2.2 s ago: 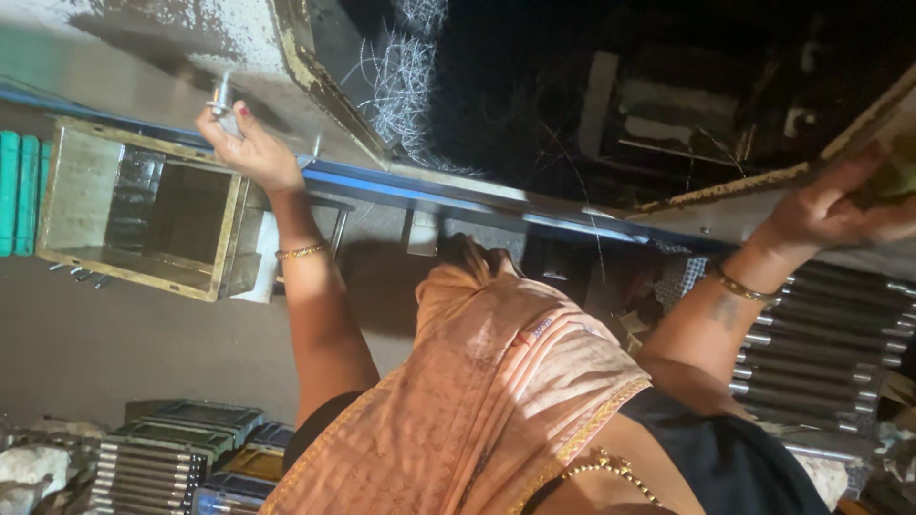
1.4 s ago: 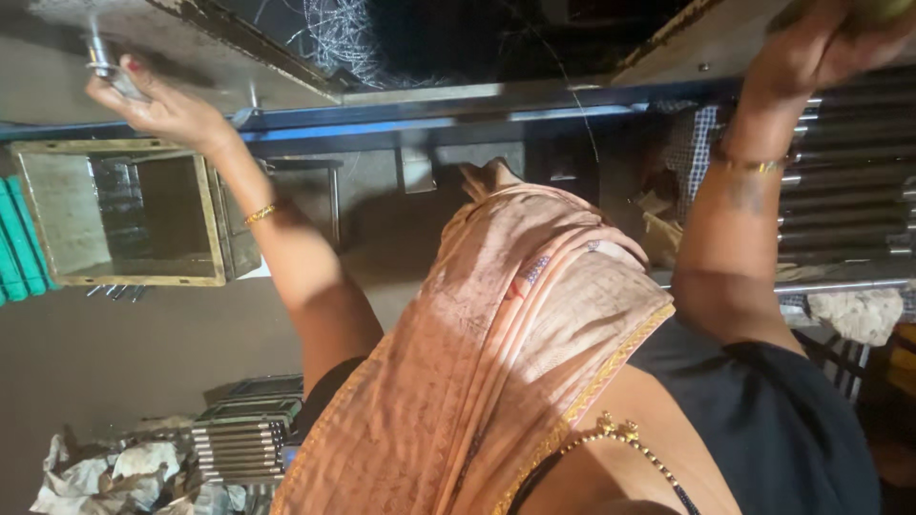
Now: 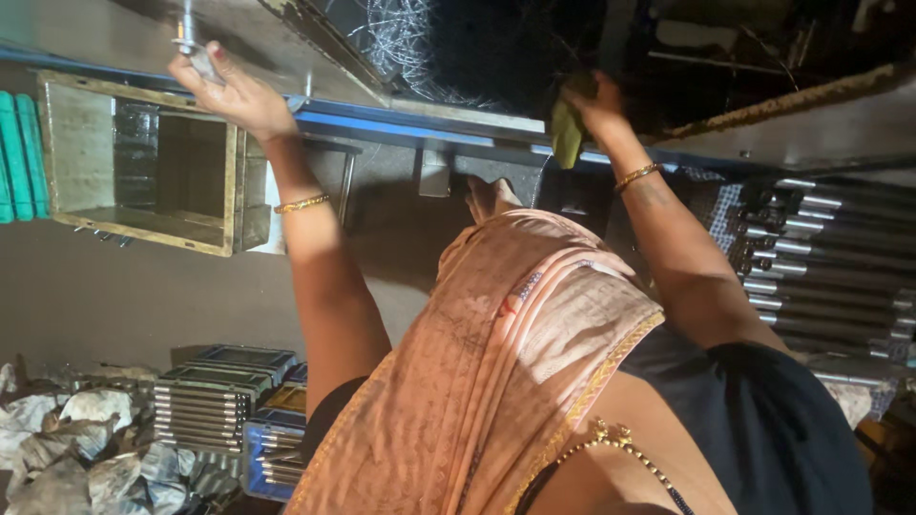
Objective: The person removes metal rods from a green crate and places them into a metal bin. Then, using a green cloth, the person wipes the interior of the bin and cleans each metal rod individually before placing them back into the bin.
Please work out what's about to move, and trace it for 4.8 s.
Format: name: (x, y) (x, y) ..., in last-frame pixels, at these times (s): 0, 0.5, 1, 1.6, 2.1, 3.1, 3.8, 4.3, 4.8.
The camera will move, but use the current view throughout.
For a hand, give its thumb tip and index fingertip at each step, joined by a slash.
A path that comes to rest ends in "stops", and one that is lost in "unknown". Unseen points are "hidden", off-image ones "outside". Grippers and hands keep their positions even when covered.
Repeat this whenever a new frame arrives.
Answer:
green cloth: (568, 122) hidden hidden hidden hidden (522, 27) outside (651, 58) (743, 171)
sliding machine door with metal handle: (179, 43) (184, 40) (127, 0) (107, 65) (100, 47) outside outside (156, 36) (163, 54)
left hand: (208, 46)/(194, 42) (216, 55)/(208, 57) (224, 93)/(196, 96) (229, 112)/(245, 104) (224, 115)/(246, 101) (241, 92)/(233, 98) (241, 47)/(238, 54) (234, 23)/(230, 36) (229, 17)/(227, 24)
right hand: (557, 80)/(576, 59) (530, 48)/(536, 7) (536, 41)/(537, 21) outside outside (500, 22)/outside outside unknown

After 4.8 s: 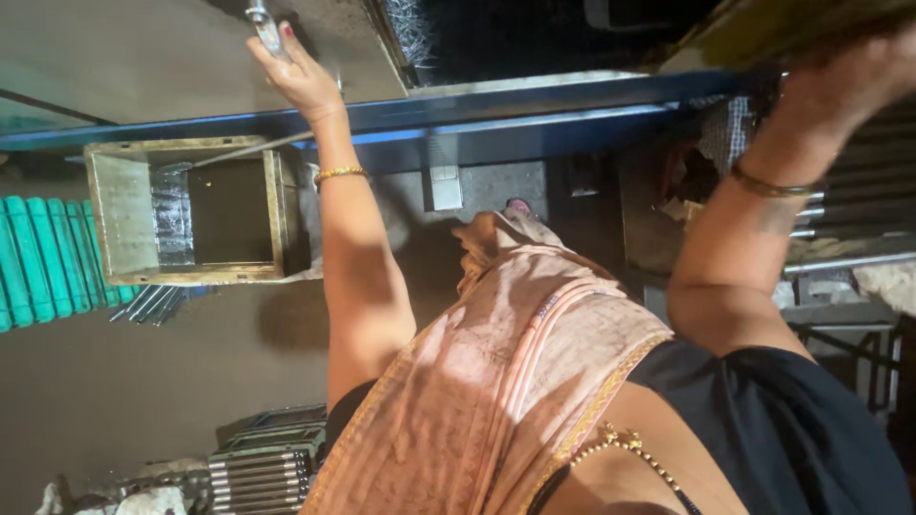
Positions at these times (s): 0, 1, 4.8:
green cloth: (766, 26) (889, 160) hidden
sliding machine door with metal handle: (222, 60) (209, 42) (240, 25)
left hand: (277, 13)/(271, 27) (266, 7)/outside outside/(220, 4)

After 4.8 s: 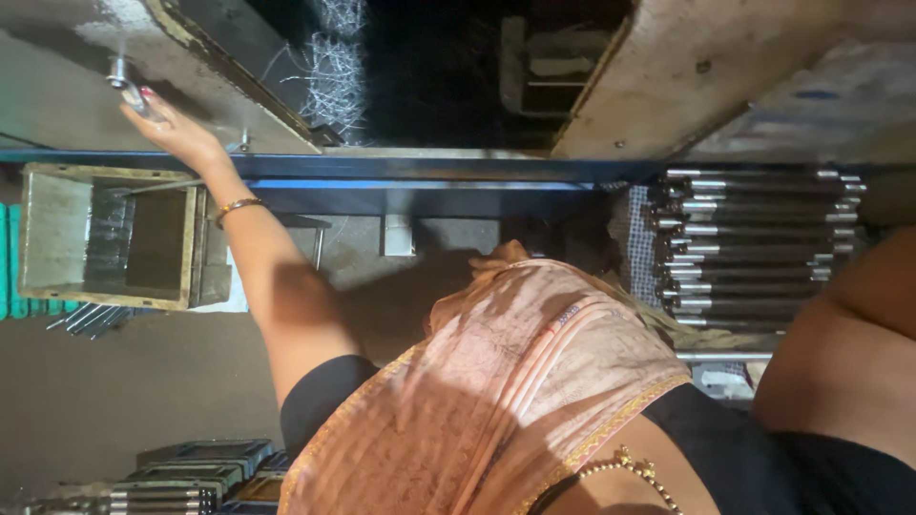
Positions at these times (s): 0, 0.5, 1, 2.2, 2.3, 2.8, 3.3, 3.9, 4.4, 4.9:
green cloth: hidden hidden hidden (675, 108) (666, 113) (650, 172) (636, 262) (585, 290) (613, 276) (670, 279)
sliding machine door with metal handle: (114, 86) (143, 70) (209, 80) (414, 63) (417, 68) (441, 90) (450, 106) stops
left hand: (124, 67)/(95, 67) (160, 68)/(131, 67) (276, 82)/(258, 75) (518, 107)/(513, 100) (520, 106)/(515, 98) (541, 135)/(531, 120) (559, 246)/(562, 238) (588, 253)/(584, 252) (650, 278)/(641, 270) (691, 260)/(696, 257)

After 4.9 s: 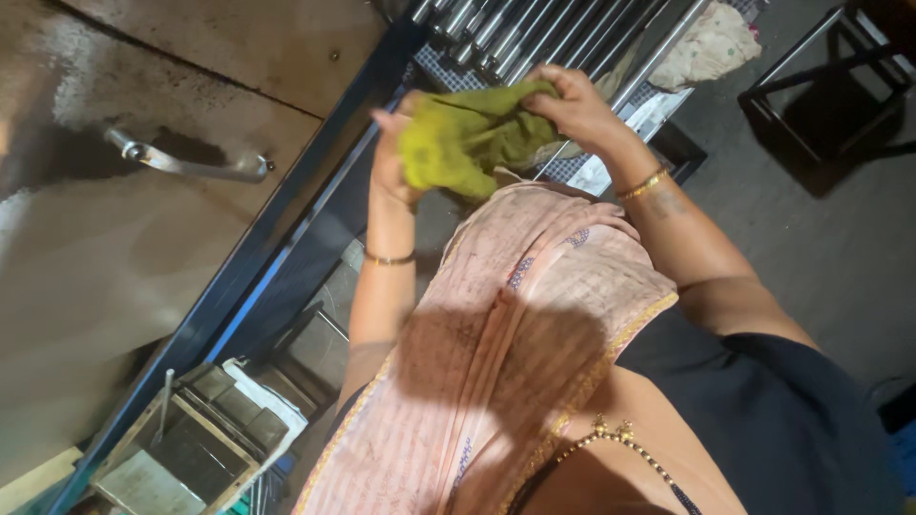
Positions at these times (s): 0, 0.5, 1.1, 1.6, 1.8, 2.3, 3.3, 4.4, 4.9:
green cloth: (469, 136) (438, 166) (446, 173) (466, 135) (462, 135) (468, 153) (474, 145) (539, 19) (433, 67)
shiny hollow steel rod: (661, 50) (661, 50) (661, 50) (648, 73) (651, 67) (655, 63) (661, 70) (496, 45) (410, 84)
left hand: (443, 112)/(449, 101) (434, 148)/(447, 138) (432, 184)/(446, 166) (463, 126)/(475, 113) (468, 116)/(480, 104) (479, 114)/(491, 102) (484, 108)/(493, 101) (504, 20)/(508, 12) (389, 62)/(386, 41)
right hand: (525, 104)/(518, 97) (496, 54)/(505, 30) (539, 48)/(555, 46) (590, 111)/(633, 93) (586, 115)/(617, 102) (582, 113)/(645, 86) (619, 100)/(629, 91) (547, 112)/(550, 64) (541, 157)/(504, 100)

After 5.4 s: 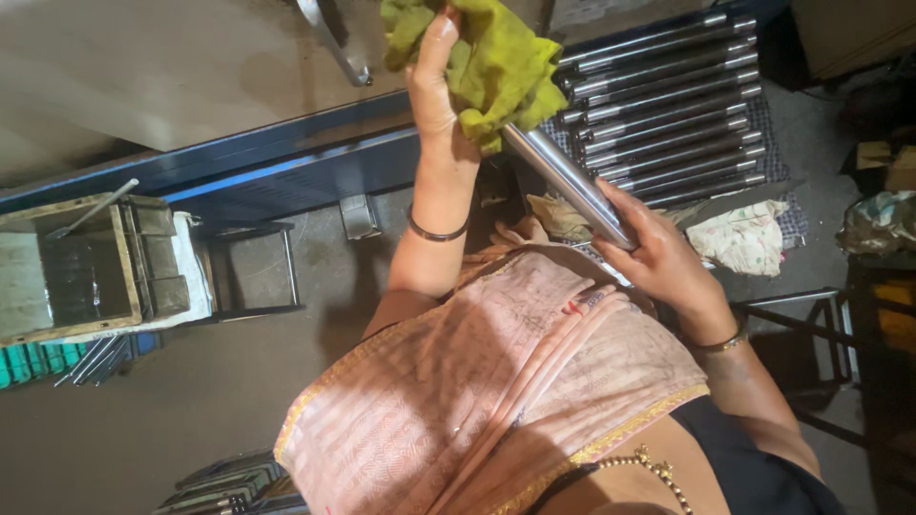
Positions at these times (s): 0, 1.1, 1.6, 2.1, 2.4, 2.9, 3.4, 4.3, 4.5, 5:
green cloth: (484, 60) (592, 149) (640, 190) (615, 171) (628, 171) (585, 202) (647, 222) (671, 156) stops
shiny hollow steel rod: (527, 140) (548, 127) (545, 104) (557, 114) (542, 121) (513, 161) (434, 134) (492, 156) (510, 154) (516, 161)
cleaning stick wrapped in brown rag: (670, 222) (670, 222) (670, 222) (670, 222) (670, 222) (670, 222) (670, 222) (670, 222) (715, 209) (734, 206)
left hand: (447, 27)/(462, 5) (567, 134)/(576, 114) (637, 202)/(642, 152) (601, 221)/(613, 169) (556, 177)/(571, 116) (477, 93)/(477, 129) (371, 93)/(379, 118) (493, 128)/(480, 138) (513, 125)/(497, 138) (524, 136)/(507, 147)
right hand: (596, 248)/(601, 183) (697, 187)/(648, 161) (768, 169)/(701, 92) (592, 240)/(594, 184) (605, 227)/(615, 198) (580, 245)/(580, 227) (642, 218)/(636, 213) (706, 192)/(730, 205) (710, 192)/(754, 208) (722, 198)/(749, 209)

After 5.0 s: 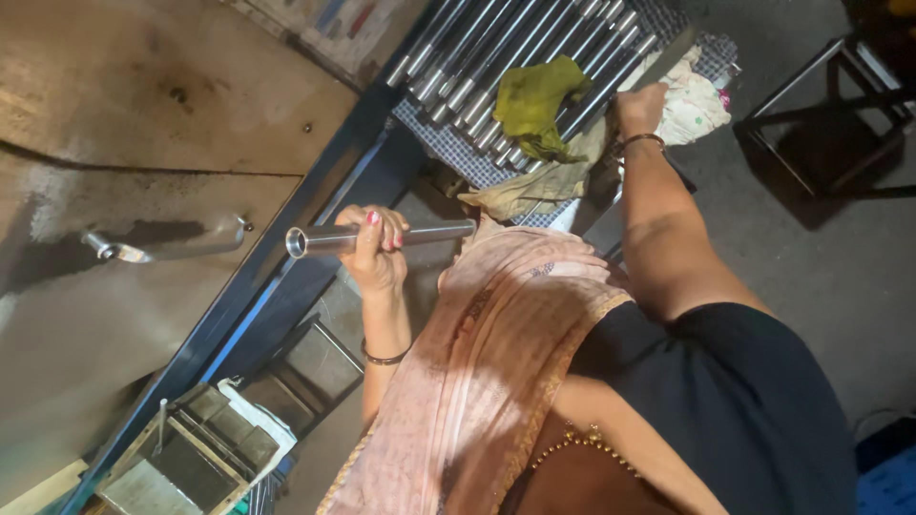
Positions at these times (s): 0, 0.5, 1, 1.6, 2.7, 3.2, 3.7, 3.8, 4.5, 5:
shiny hollow steel rod: (384, 236) (387, 238) (359, 248) (275, 288) (244, 275) (358, 190) (431, 136) (450, 147) (550, 116) (544, 126)
cleaning stick wrapped in brown rag: (608, 122) (622, 119) (596, 132) (571, 146) (539, 153) (509, 155) (463, 237) (464, 242) (554, 95) (561, 86)
left hand: (373, 215)/(369, 229) (383, 217)/(378, 234) (358, 226)/(353, 240) (275, 264)/(279, 274) (80, 320)/(141, 297) unknown
right hand: (621, 83)/(655, 74) (631, 83)/(640, 69) (598, 107)/(610, 72) (556, 152)/(560, 129) (533, 169)/(519, 156) (518, 175)/(490, 153) (515, 191)/(503, 110) (558, 173)/(544, 69) (487, 102)/(534, 2) (508, 96)/(546, 24)

